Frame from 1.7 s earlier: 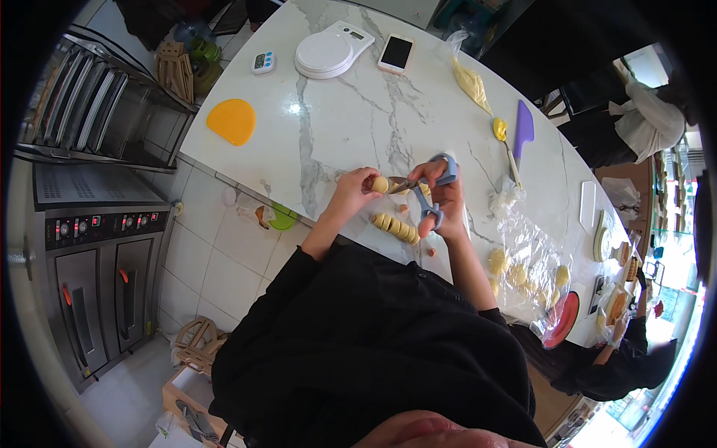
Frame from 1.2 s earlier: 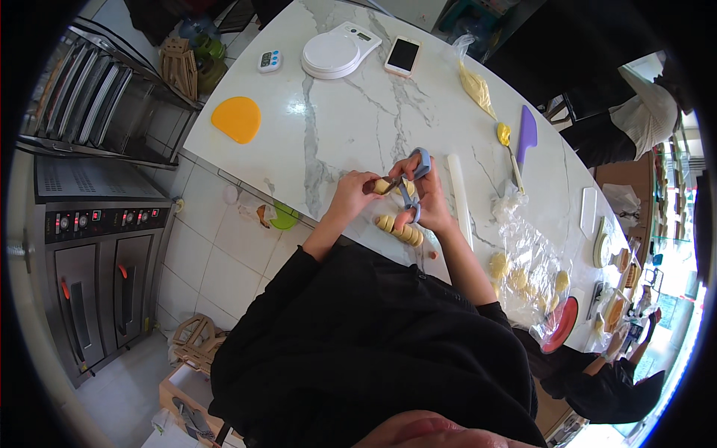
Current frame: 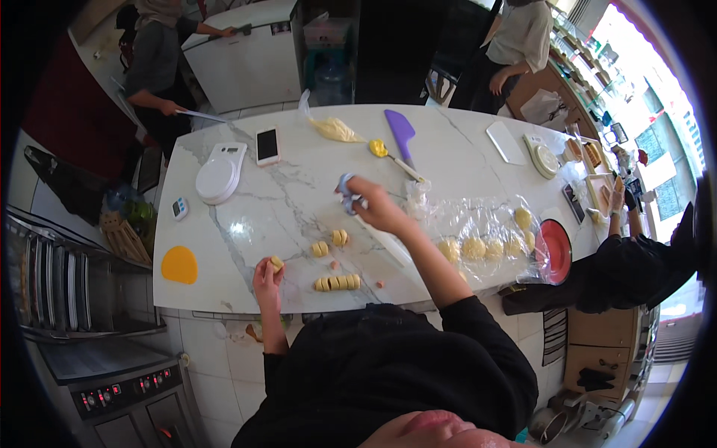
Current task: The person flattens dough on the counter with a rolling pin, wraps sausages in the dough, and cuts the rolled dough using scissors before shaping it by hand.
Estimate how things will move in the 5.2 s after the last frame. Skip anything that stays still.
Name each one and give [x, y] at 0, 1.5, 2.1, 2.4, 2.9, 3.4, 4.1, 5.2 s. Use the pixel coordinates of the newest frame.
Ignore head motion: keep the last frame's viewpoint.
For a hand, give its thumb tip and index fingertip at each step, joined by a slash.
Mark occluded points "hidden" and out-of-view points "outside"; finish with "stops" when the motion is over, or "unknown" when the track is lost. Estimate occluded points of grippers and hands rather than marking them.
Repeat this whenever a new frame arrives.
blue-handled scissors: [347, 194] [374, 177] [365, 184] [366, 168] stops
sausage dough roll piece: [276, 264] [272, 270] [280, 269] [277, 263] [269, 268] [287, 272] [278, 247] [293, 268]
left hand: [271, 262]/[270, 257] [269, 270]/[263, 262] [278, 268]/[270, 260] [274, 264]/[265, 256] [267, 269]/[263, 255] [289, 271]/[277, 264] [281, 250]/[266, 243] [291, 271]/[286, 261]
right hand: [357, 203]/[343, 190] [352, 190]/[343, 183] [359, 191]/[353, 187] [351, 177]/[346, 172] [349, 172]/[347, 165] [292, 274]/[286, 258] [284, 249]/[281, 238] [297, 264]/[294, 255]

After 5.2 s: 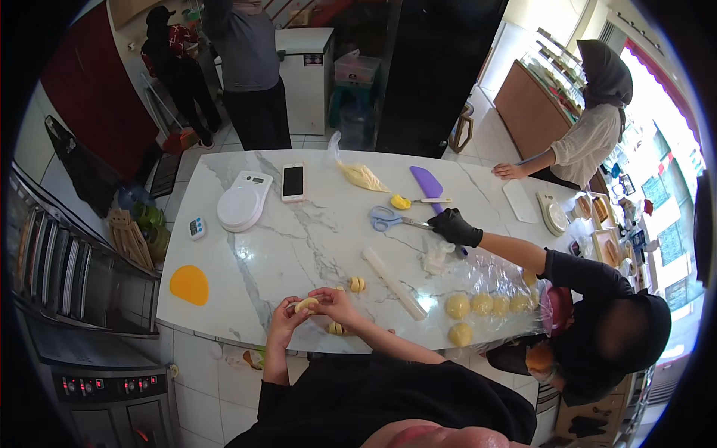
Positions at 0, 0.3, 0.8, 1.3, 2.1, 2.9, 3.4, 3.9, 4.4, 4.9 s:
sausage dough roll piece: [306, 305] [303, 303] [306, 308] [298, 312] [294, 315] [297, 309] [316, 255] stops
left hand: [305, 307]/[300, 297] [297, 302]/[295, 295] [291, 306]/[293, 298] [285, 308]/[286, 302] [279, 312]/[276, 304] [283, 302]/[283, 298] [310, 251]/[304, 244] [315, 255]/[311, 246] [318, 255]/[315, 244] [321, 255]/[319, 244]
right hand: [311, 301]/[308, 292] [310, 300]/[305, 293] [315, 301]/[308, 296] [311, 307]/[306, 301] [308, 313]/[303, 303] [310, 308]/[306, 300] [325, 251]/[327, 242] [330, 260]/[329, 250] [331, 262]/[332, 256] [334, 261]/[333, 255]

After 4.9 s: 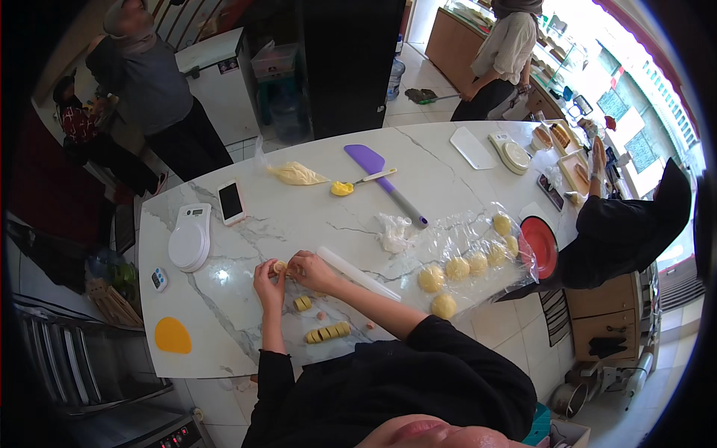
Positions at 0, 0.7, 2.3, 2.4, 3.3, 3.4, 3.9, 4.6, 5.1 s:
sausage dough roll piece: [303, 302] [303, 302] [303, 302] [303, 302] [296, 298] [292, 286] [295, 270] stops
left hand: [281, 267]/[275, 257] [279, 264]/[273, 255] [305, 319]/[296, 312] [291, 320]/[275, 309] [299, 298]/[289, 287] [297, 294]/[284, 282] [290, 272]/[283, 268] [283, 272]/[279, 268] [287, 259]/[282, 256]
right hand: [294, 270]/[291, 265] [290, 272]/[291, 266] [275, 361]/[245, 362] [284, 319]/[263, 306] [301, 291]/[296, 279] [298, 284]/[294, 276] [297, 262]/[292, 257] [295, 251]/[293, 246] [293, 262]/[292, 258]

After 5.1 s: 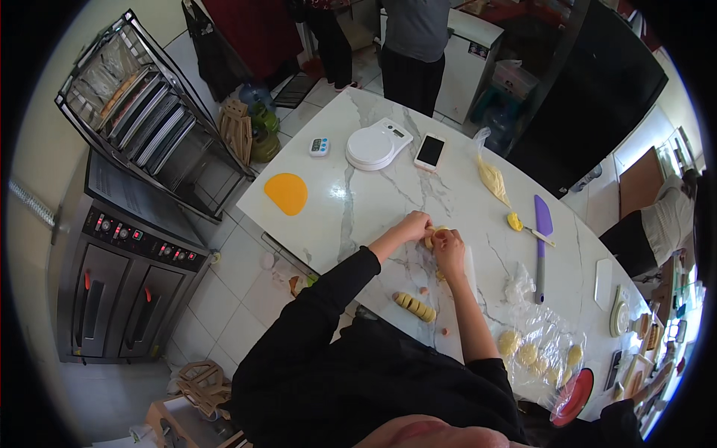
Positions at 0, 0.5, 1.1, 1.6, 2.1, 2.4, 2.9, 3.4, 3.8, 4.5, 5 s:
left hand: [431, 230]/[428, 224] [425, 234]/[420, 229] [427, 240]/[425, 235] [424, 230]/[424, 231] [423, 228]/[429, 224] [421, 241]/[429, 231] [421, 244]/[433, 230] [421, 234]/[431, 215] [368, 200]/[371, 186] [403, 218]/[408, 210] [385, 219]/[380, 243]
right hand: [436, 235]/[438, 232] [429, 243]/[435, 235] [428, 248]/[436, 237] [428, 249]/[430, 233] [435, 241]/[444, 232] [428, 241]/[438, 236] [434, 238]/[440, 232] [627, 415]/[643, 409] [611, 413]/[604, 394] [590, 398]/[580, 381] [629, 390]/[599, 374]

